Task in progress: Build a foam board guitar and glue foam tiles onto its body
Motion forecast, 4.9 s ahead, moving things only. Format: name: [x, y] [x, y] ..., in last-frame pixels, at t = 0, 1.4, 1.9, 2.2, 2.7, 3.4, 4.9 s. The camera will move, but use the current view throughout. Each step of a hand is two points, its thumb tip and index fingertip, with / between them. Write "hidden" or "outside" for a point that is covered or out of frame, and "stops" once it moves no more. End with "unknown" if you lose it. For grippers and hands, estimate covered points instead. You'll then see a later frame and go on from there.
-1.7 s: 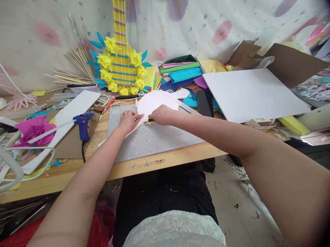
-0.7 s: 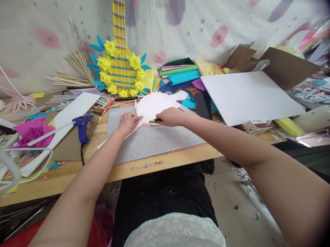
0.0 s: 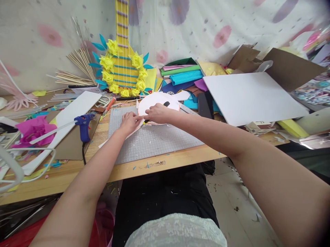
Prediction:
white foam board guitar cutout: [153, 103] [155, 107] [155, 109] [155, 108] [149, 86] [146, 96] [135, 107]
black and yellow utility knife: [155, 114] [155, 122] [164, 123] [173, 127] stops
left hand: [140, 120]/[142, 119] [142, 119]/[143, 117] [141, 119]/[143, 116] [143, 125]/[141, 111] [148, 111]/[139, 101] [148, 116]/[146, 112] [132, 112]/[143, 115]
right hand: [150, 119]/[146, 119] [157, 121]/[156, 122] [164, 124]/[164, 123] [169, 130]/[171, 126] [146, 110]/[148, 110] [143, 110]/[146, 112] [156, 109]/[160, 113]

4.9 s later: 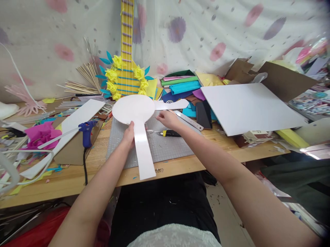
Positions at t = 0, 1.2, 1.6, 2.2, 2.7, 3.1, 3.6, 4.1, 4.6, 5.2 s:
white foam board guitar cutout: [136, 115] [139, 113] [130, 110] [130, 76] [124, 88] [116, 88] [120, 94] stops
black and yellow utility knife: [171, 133] [171, 133] [171, 133] [171, 133] [171, 133] [171, 133] [171, 133] [171, 133] [174, 121] [164, 118]
short white foam board offcut: [172, 105] [172, 105] [172, 105] [172, 105] [172, 105] [172, 105] [163, 104] [158, 110] [143, 123] [141, 129]
left hand: [133, 119]/[143, 122] [146, 122]/[150, 126] [140, 119]/[143, 123] [156, 114]/[155, 110] [145, 121]/[144, 128] [144, 121]/[144, 126] [144, 123]/[145, 120] [141, 122]/[139, 114] [141, 130]/[140, 123] [151, 128]/[153, 125]
right hand: [156, 117]/[159, 120] [153, 117]/[156, 121] [163, 113]/[161, 113] [158, 111]/[160, 99] [152, 104]/[151, 93] [148, 99]/[147, 89] [164, 105]/[162, 100] [168, 114]/[161, 108] [168, 126]/[168, 114] [165, 118]/[161, 113]

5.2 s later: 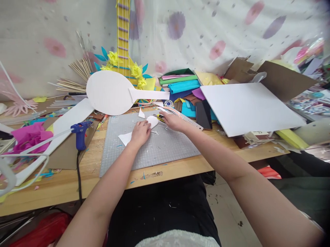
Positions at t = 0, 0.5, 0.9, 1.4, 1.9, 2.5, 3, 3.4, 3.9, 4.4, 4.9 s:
black and yellow utility knife: [163, 119] [154, 116] [155, 119] [176, 127] [154, 122] [168, 126] [157, 119] [144, 122] [158, 128] [160, 121] [155, 111]
short white foam board offcut: [138, 130] [137, 131] [137, 132] [135, 133] [136, 132] [134, 133] [140, 128] [137, 127] [136, 126] [141, 125] [145, 128]
left hand: [149, 129]/[151, 126] [150, 129]/[151, 126] [150, 129]/[151, 126] [149, 128]/[150, 126] [148, 131]/[147, 127] [146, 130]/[146, 129] [145, 130]/[142, 122] [140, 129]/[139, 127] [139, 129]/[137, 127] [143, 128]/[141, 122] [147, 130]/[146, 123]
right hand: [163, 118]/[159, 113] [155, 118]/[152, 117] [159, 120]/[154, 118] [176, 128]/[170, 125] [155, 123]/[150, 119] [167, 128]/[162, 125] [157, 121]/[152, 116] [147, 121]/[141, 121] [160, 127]/[154, 125] [153, 126]/[152, 109] [159, 111]/[155, 108]

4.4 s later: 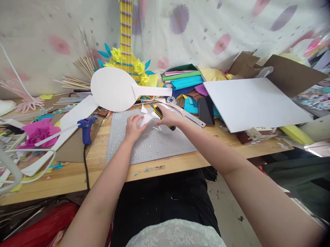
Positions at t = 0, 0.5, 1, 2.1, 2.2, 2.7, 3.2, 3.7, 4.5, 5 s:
black and yellow utility knife: [163, 116] [158, 107] [162, 107] [162, 122] [163, 121] [162, 121] [160, 101] [158, 105] [146, 116] [165, 122]
left hand: [146, 124]/[144, 117] [150, 125]/[149, 119] [143, 130]/[140, 120] [143, 128]/[141, 123] [143, 128]/[141, 123] [146, 127]/[144, 118] [145, 126]/[142, 119] [145, 127]/[141, 118] [143, 126]/[141, 123] [144, 125]/[141, 123]
right hand: [155, 121]/[155, 105] [161, 107]/[158, 104] [160, 110]/[159, 104] [163, 124]/[158, 123] [163, 124]/[158, 121] [150, 113]/[149, 113] [159, 110]/[159, 99] [157, 108]/[157, 107] [148, 118]/[144, 116] [165, 124]/[163, 120]

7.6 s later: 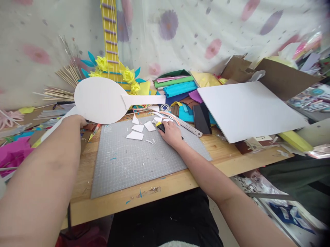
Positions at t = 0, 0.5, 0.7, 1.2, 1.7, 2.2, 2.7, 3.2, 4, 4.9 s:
black and yellow utility knife: [162, 128] [162, 127] [162, 127] [162, 128] [166, 130] [171, 132] [169, 121] [155, 129] [168, 137] [140, 128]
long tapered white foam board offcut: hidden [28, 106] [40, 99] [127, 47] [136, 138] [101, 169] [107, 167] [93, 177] [89, 181] [95, 174]
right hand: [160, 130]/[162, 124] [160, 130]/[163, 124] [160, 130]/[163, 124] [159, 128]/[162, 121] [147, 121]/[150, 116] [144, 138]/[148, 140] [168, 122]/[167, 117] [155, 129]/[150, 122] [168, 138]/[160, 134] [143, 128]/[137, 124]

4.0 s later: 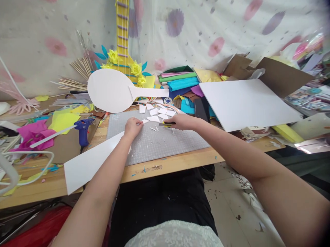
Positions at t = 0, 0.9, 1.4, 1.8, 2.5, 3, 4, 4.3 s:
black and yellow utility knife: [170, 123] [146, 115] [149, 118] [163, 119] [154, 116] [150, 115] [158, 114] [147, 114]
long tapered white foam board offcut: [101, 156] [105, 151] [105, 152] [104, 151] [121, 141] [121, 141] [127, 134] [125, 136]
left hand: [142, 124]/[143, 123] [137, 123]/[136, 123] [136, 123]/[136, 124] [137, 120]/[136, 120] [148, 124]/[146, 121] [147, 124]/[146, 121] [144, 117]/[146, 115] [144, 123]/[146, 121]
right hand: [170, 126]/[163, 123] [148, 116]/[142, 113] [154, 120]/[147, 118] [158, 120]/[154, 113] [156, 118]/[150, 114] [155, 117]/[150, 117] [158, 117]/[153, 111] [149, 115]/[144, 113]

